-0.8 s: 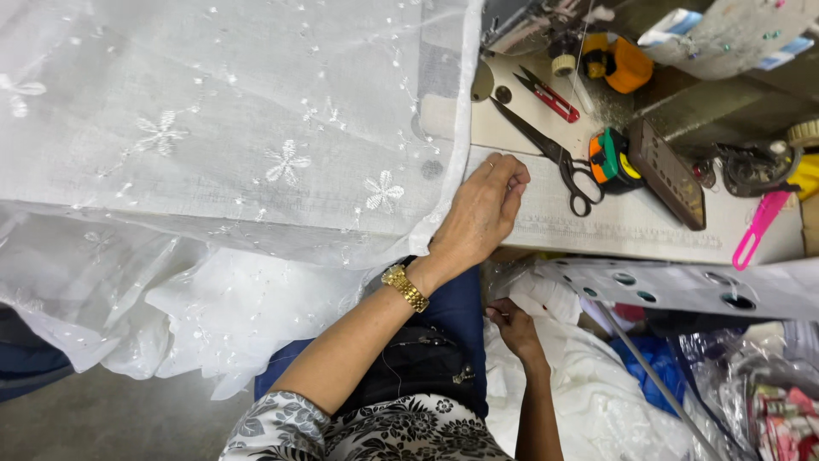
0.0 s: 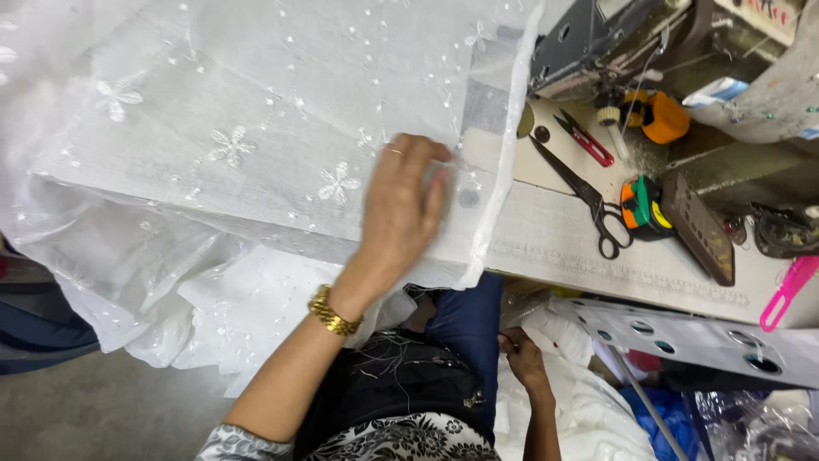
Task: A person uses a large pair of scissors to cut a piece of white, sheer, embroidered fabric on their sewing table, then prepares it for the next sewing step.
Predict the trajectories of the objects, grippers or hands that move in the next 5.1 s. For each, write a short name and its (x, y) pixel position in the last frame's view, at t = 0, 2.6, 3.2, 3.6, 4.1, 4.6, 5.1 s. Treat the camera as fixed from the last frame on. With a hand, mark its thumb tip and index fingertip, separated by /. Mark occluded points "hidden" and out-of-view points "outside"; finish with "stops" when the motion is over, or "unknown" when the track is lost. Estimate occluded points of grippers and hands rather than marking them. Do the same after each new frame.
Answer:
small bobbin of white thread: hidden hidden (415, 304) (430, 306) (407, 275) (405, 319) (417, 310)
left hand: (440, 169)/(449, 160) (425, 206)/(439, 195) (406, 325)/(410, 294) (417, 319)/(429, 297) (416, 292)/(406, 259) (394, 330)/(396, 298) (412, 314)/(414, 292)

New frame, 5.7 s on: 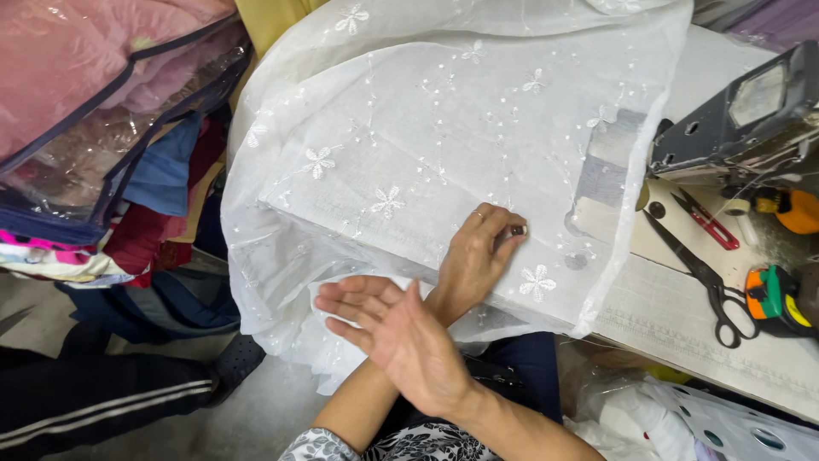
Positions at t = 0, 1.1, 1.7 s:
small bobbin of white thread: (518, 230) (515, 233) (394, 157)
large dark scissors with shiny blades: hidden (425, 272) (746, 365)
left hand: (522, 233)/(521, 225) (439, 204)/(437, 192) (403, 168)/(389, 150)
right hand: (413, 282)/(342, 285) (422, 253)/(407, 257) (771, 398)/(763, 403)

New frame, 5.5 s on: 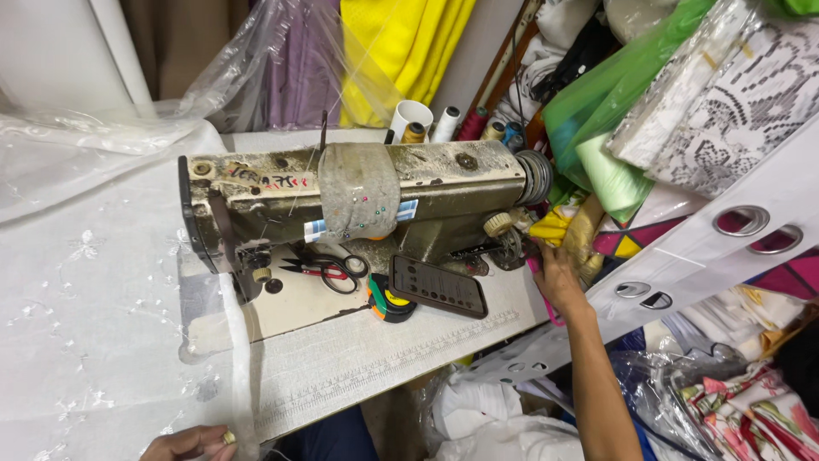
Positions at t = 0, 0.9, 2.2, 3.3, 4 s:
small bobbin of white thread: (229, 438) (201, 443) outside (261, 439) (196, 436)
left hand: (236, 459)/(234, 428) (210, 448)/(196, 433) outside (259, 447)/(259, 421) (192, 447)/(194, 418)
right hand: (539, 270)/(540, 234) (564, 247)/(567, 278) outside (301, 395)/(291, 405) (253, 389)/(242, 394)

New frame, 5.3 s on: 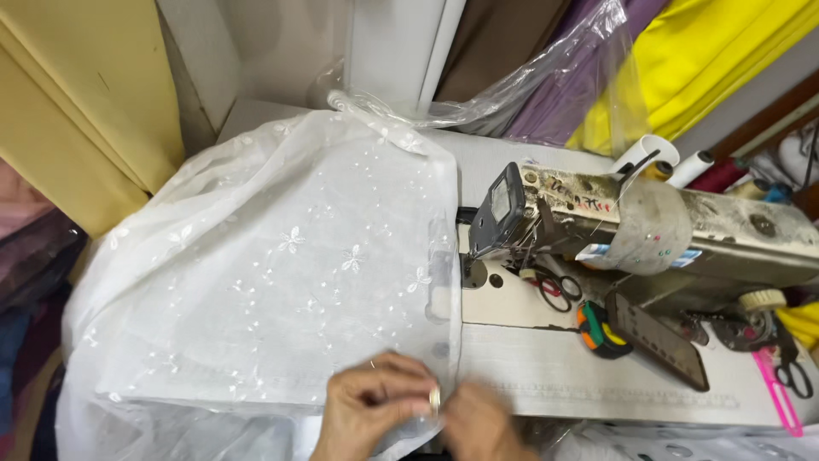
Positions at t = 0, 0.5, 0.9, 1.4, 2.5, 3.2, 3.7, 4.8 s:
white sheer embroidered fabric: (262, 301) (262, 301) (262, 301) (262, 301) (262, 301) (267, 279) (265, 288) (265, 288)
small bobbin of white thread: (434, 400) (484, 382) (476, 339) (472, 337) (475, 352) (404, 327) (514, 401) (479, 370)
left hand: (441, 405)/(440, 383) (475, 378)/(475, 365) (477, 352)/(477, 339) (471, 347)/(473, 329) (466, 357)/(468, 339) (406, 335)/(401, 321) (506, 400)/(504, 382) (481, 386)/(479, 365)
right hand: (441, 408)/(442, 401) (493, 366)/(481, 356) (497, 361)/(490, 355) (468, 357)/(467, 357) (521, 318)/(515, 310) (434, 364)/(427, 352) (512, 382)/(506, 349) (484, 405)/(481, 411)

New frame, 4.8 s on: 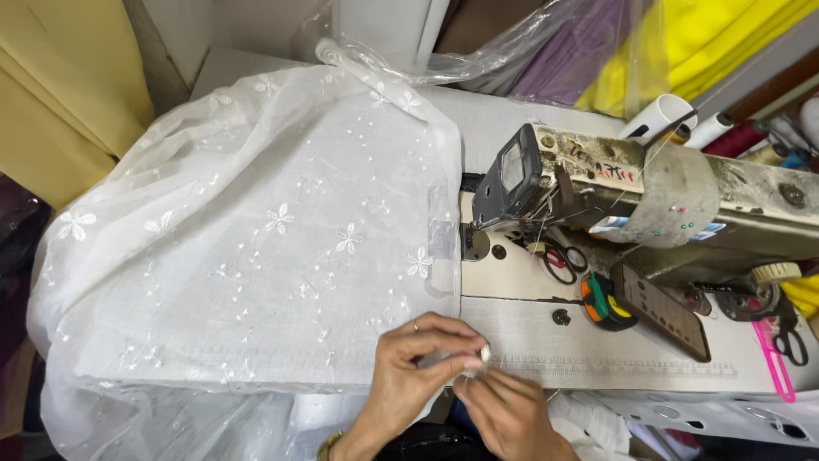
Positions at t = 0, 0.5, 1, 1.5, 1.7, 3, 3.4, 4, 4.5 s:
small bobbin of white thread: (485, 352) (496, 345) (502, 371) (501, 344) (497, 348) (499, 326) (485, 325) (497, 362) (499, 364)
left hand: (486, 369)/(484, 347) (495, 357)/(493, 337) (496, 378)/(495, 358) (497, 352)/(498, 334) (489, 352)/(490, 334) (496, 342)/(495, 324) (482, 336)/(482, 315) (492, 362)/(495, 344) (487, 366)/(489, 346)
right hand: (486, 382)/(482, 387) (506, 352)/(490, 350) (506, 343)/(508, 350) (516, 310)/(512, 309) (511, 344)/(516, 352) (505, 327)/(507, 330) (465, 374)/(472, 380) (511, 345)/(516, 351) (519, 331)/(515, 327)

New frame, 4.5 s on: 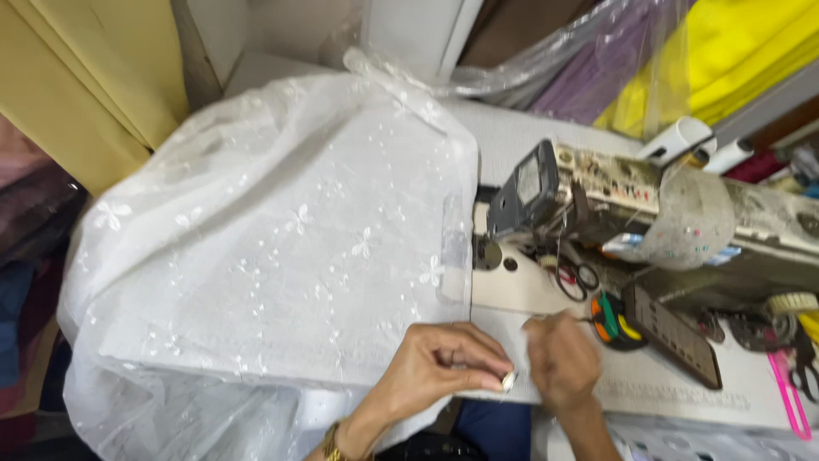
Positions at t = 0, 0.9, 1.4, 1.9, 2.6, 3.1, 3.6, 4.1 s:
small bobbin of white thread: (508, 380) (476, 329) (484, 352) (486, 368) (476, 349) (478, 372) (485, 376) (487, 376)
left hand: (496, 380)/(499, 362) (476, 340)/(478, 322) (483, 367)/(486, 348) (483, 371)/(487, 354) (472, 357)/(473, 339) (473, 377)/(476, 360) (476, 370)/(477, 357) (480, 375)/(483, 361)
right hand: (527, 352)/(524, 348) (489, 356)/(483, 360) (489, 376)/(487, 377) (490, 374)/(493, 374) (479, 363)/(490, 369) (489, 352)/(497, 368) (510, 367)/(504, 367) (502, 365)/(502, 369)

